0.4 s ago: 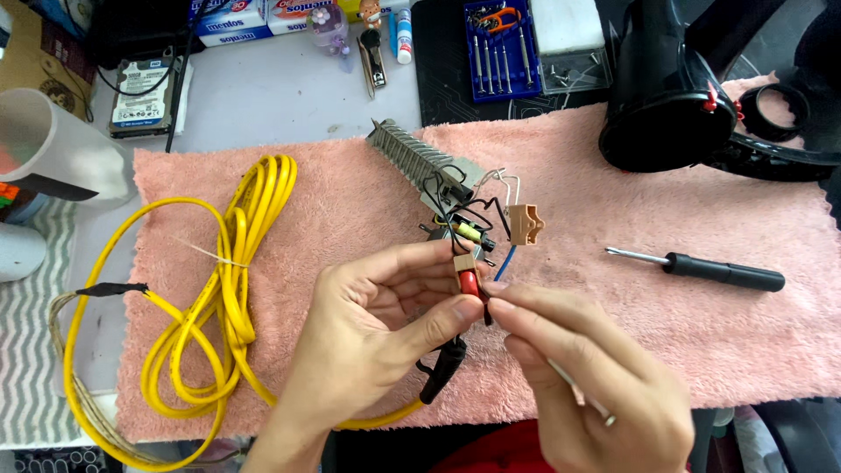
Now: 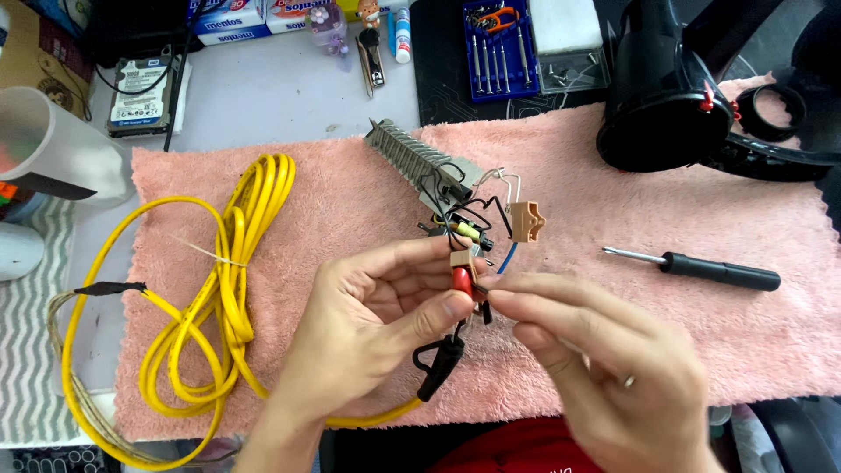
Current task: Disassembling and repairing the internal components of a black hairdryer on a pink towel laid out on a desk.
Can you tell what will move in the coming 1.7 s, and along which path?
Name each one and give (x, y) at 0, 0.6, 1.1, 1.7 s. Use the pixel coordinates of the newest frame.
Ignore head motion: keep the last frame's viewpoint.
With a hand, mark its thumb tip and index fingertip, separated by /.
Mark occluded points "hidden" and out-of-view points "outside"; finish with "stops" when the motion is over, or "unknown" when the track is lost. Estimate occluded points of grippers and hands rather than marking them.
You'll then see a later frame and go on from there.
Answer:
hairdryer wiring assembly with red switch: (463, 273) (479, 266) (479, 271) (485, 271)
left hand: (463, 310)/(465, 248) (480, 298)/(476, 248) (469, 288)/(500, 257) (476, 287)/(466, 228)
right hand: (522, 330)/(493, 301) (511, 341)/(501, 304) (518, 331)/(506, 309) (526, 338)/(514, 307)

